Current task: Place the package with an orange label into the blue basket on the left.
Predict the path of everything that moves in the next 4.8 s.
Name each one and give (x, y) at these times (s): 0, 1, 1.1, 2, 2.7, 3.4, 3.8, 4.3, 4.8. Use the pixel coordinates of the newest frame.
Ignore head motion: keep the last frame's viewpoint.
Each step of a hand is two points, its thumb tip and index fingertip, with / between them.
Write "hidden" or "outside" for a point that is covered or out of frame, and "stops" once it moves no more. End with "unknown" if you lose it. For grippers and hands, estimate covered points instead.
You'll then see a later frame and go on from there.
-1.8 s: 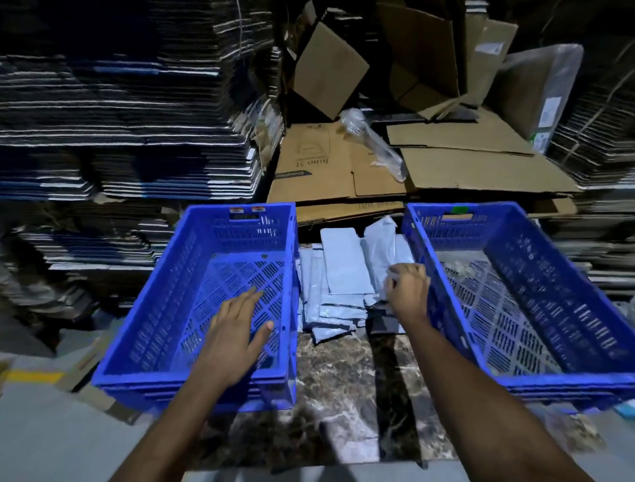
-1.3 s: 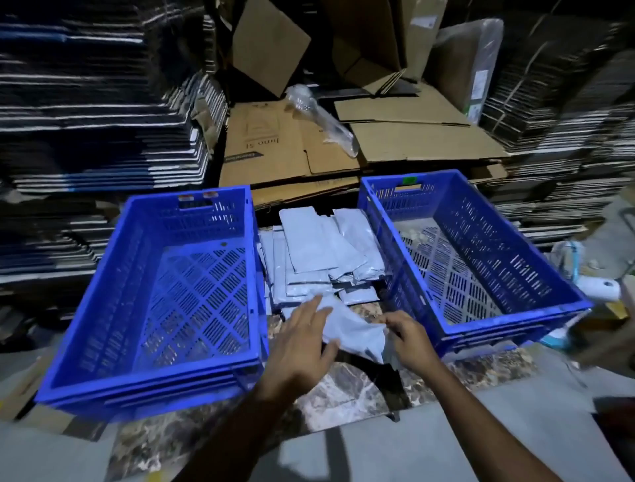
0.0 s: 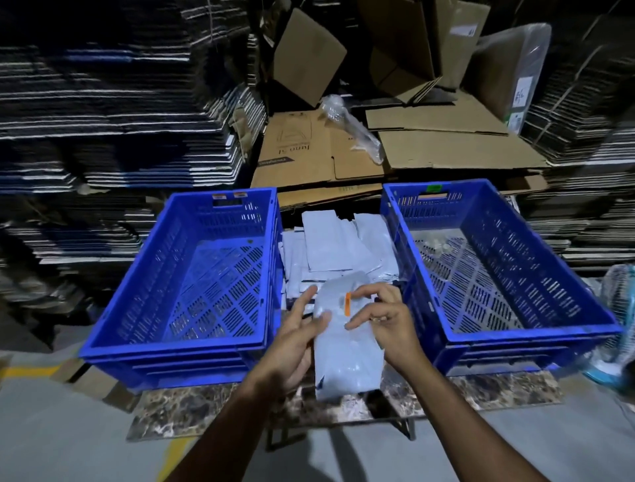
white package with orange label: (347, 336) (325, 325) (286, 312) (209, 337) (184, 335) stops
white package with orange label: (325, 241) (325, 241) (325, 241) (325, 241) (322, 237) (320, 271) (316, 258) (187, 230) (201, 322)
left hand: (331, 323)/(324, 291) (309, 312)/(296, 285) (275, 299)/(269, 271) (190, 346)/(210, 345) (273, 297)/(270, 271) (300, 267)/(288, 253) (306, 259)/(295, 238) (193, 225)/(199, 208) (207, 316)/(223, 312)
right hand: (351, 311)/(347, 323) (353, 333)/(351, 295) (336, 339)/(331, 304) (253, 318)/(248, 306) (315, 270)/(324, 264) (346, 311)/(338, 294) (337, 271)/(333, 258) (255, 296)/(258, 283) (247, 316)/(249, 291)

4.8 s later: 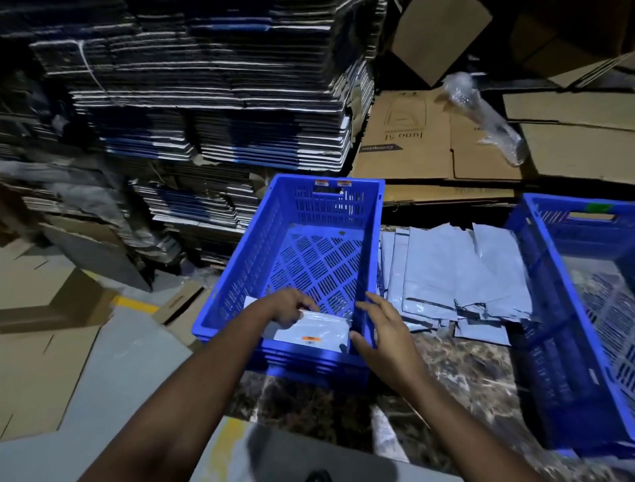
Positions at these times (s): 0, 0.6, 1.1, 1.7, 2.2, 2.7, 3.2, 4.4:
white package with orange label: (310, 332) (328, 340) (328, 340) (328, 340) (328, 340) (328, 340) hidden hidden
white package with orange label: (430, 268) (431, 266) (458, 259) (486, 305) (379, 248) (315, 315) (306, 323) (306, 323)
white package with orange label: hidden hidden (417, 274) (417, 274) (417, 274) (417, 274) (417, 274) (452, 282)
left hand: (300, 312)/(316, 310) (394, 309)/(388, 273) (403, 294)/(398, 268) (453, 295)/(433, 256) (338, 252)/(354, 218) (286, 314)/(324, 286) (364, 280)/(360, 248) (432, 283)/(433, 269)
right hand: (353, 331)/(356, 302) (416, 295)/(431, 294) (465, 277)/(460, 280) (497, 311)/(487, 294) (398, 305)/(396, 285) (353, 331)/(369, 291) (417, 301)/(422, 285) (472, 313)/(456, 285)

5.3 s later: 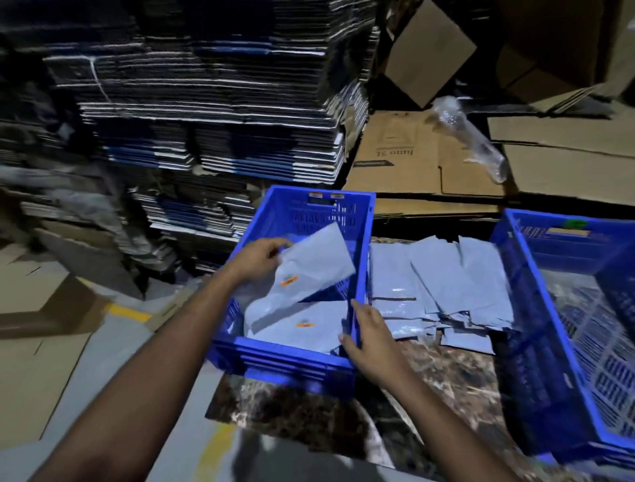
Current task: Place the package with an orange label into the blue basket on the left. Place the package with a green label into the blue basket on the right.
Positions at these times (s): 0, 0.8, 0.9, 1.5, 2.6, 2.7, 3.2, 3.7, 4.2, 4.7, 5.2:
white package with orange label: (298, 273) (292, 322) (292, 322) (292, 322) (292, 322) (292, 322) (292, 322) (292, 322) hidden hidden hidden
white package with orange label: (392, 274) (393, 272) (393, 272) (396, 271) (432, 292) (433, 284) (435, 288) (301, 272) (302, 329) (285, 324) (285, 324)
left hand: (278, 260)/(292, 251) (381, 296)/(371, 263) (374, 293)/(369, 260) (379, 294)/(371, 260) (411, 288)/(416, 283) (415, 285)/(417, 273) (408, 306)/(406, 271) (274, 265)/(297, 248) (318, 302)/(324, 288) (395, 287)/(377, 258) (401, 290)/(388, 283)
right hand: (342, 332)/(354, 299) (401, 302)/(402, 294) (391, 299)/(401, 296) (383, 299)/(403, 301) (457, 332)/(450, 321) (490, 315)/(473, 309) (450, 308)/(470, 271) (343, 325)/(356, 294) (370, 311)/(378, 288) (435, 297)/(451, 292) (471, 293)/(469, 287)

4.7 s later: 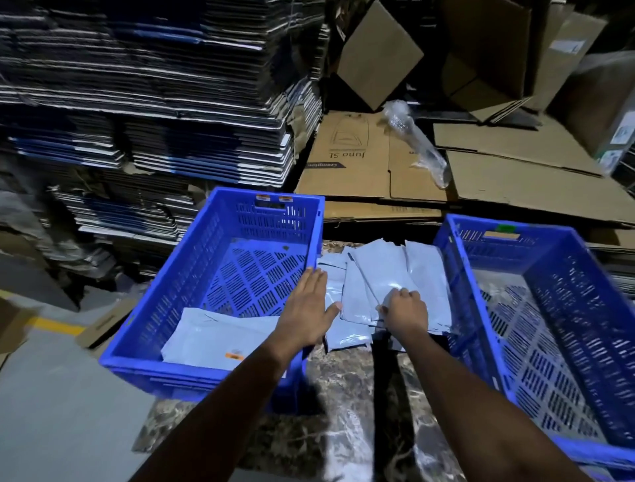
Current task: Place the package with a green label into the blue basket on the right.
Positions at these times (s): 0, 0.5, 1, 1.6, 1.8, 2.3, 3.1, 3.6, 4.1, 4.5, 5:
white package with green label: (385, 272) (387, 284) (405, 320) (457, 344) (525, 312) (565, 392) (564, 419) stops
white package with green label: hidden hidden hidden hidden hidden (407, 283) (407, 283) (382, 275) (369, 267) (374, 281) (403, 303)
left hand: (339, 298)/(321, 267) (344, 301)/(333, 293) (381, 320)/(368, 286) (417, 309)/(413, 267) (440, 310)/(434, 269) (506, 378)/(493, 319) (420, 316)/(401, 272) (341, 313)/(328, 275) (342, 309)/(329, 275) (356, 295)/(358, 281) (382, 312)/(369, 279)
right hand: (382, 303)/(397, 298) (412, 301)/(410, 295) (412, 369)/(413, 332) (457, 352)/(459, 309) (531, 321)/(525, 290) (582, 374)/(540, 374) (517, 291)/(509, 281) (381, 304)/(399, 300) (395, 290)/(398, 292) (395, 336)/(389, 326) (414, 338)/(423, 295)

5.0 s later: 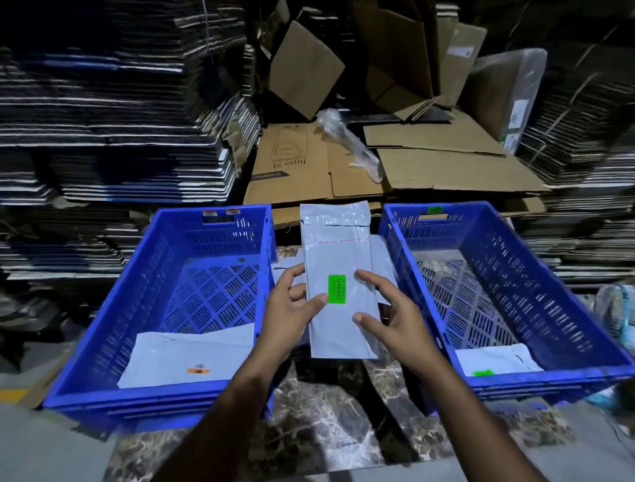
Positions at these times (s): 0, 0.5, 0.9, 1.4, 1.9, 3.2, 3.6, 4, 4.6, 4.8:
white package with green label: (339, 281) (468, 256) (496, 341) (498, 359) stops
white package with green label: (382, 264) (382, 264) (382, 264) (382, 264) (376, 263) (362, 324) (361, 333) (373, 321) (462, 270) (508, 292)
left hand: (327, 296)/(312, 268) (408, 297)/(401, 274) (441, 320)/(429, 285) (437, 314)/(426, 280) (306, 292)/(292, 265) (337, 302)/(340, 297) (352, 325)/(345, 280) (359, 323)/(355, 277) (416, 303)/(404, 263) (431, 317)/(424, 278)
right hand: (356, 312)/(357, 273) (515, 281)/(488, 255) (507, 322)/(500, 323) (492, 293)/(470, 284) (372, 281)/(373, 272) (374, 339)/(367, 321) (376, 333)/(385, 332) (380, 324)/(378, 296) (476, 291)/(461, 251) (526, 288)/(495, 274)

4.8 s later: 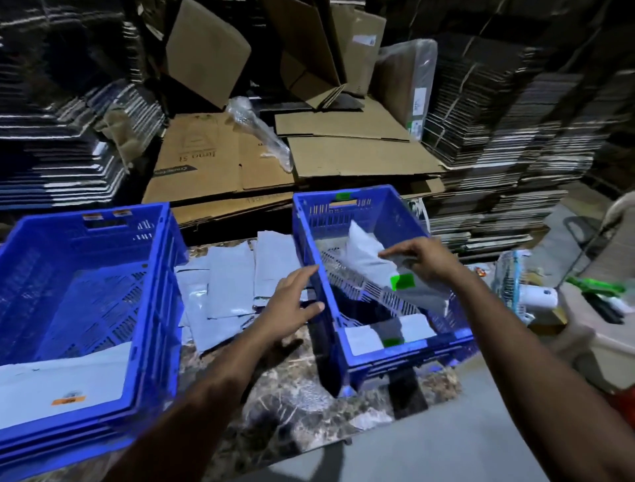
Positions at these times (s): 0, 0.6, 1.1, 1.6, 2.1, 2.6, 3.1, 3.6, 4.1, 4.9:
white package with green label: (390, 270) (379, 332) (381, 318) (381, 318) (381, 318) (381, 318) (381, 318) (381, 318) (381, 318) hidden
white package with green label: (277, 263) (277, 263) (277, 263) (273, 261) (267, 256) (218, 284) (221, 283) (280, 250) (386, 272) (384, 326)
left hand: (323, 303)/(317, 265) (342, 314)/(331, 275) (220, 288)/(202, 254) (186, 302)/(166, 270) (186, 300)/(168, 270) (198, 294)/(184, 264) (201, 298)/(199, 259) (260, 282)/(245, 239) (338, 280)/(329, 251) (308, 272)/(294, 246)
right hand: (410, 264)/(382, 254) (405, 323)/(385, 319) (339, 247)/(330, 239) (256, 298)/(255, 281) (280, 274)/(277, 270) (238, 304)/(233, 279) (245, 305)/(242, 264) (303, 268)/(297, 234) (412, 265)/(392, 263) (365, 244)/(352, 237)

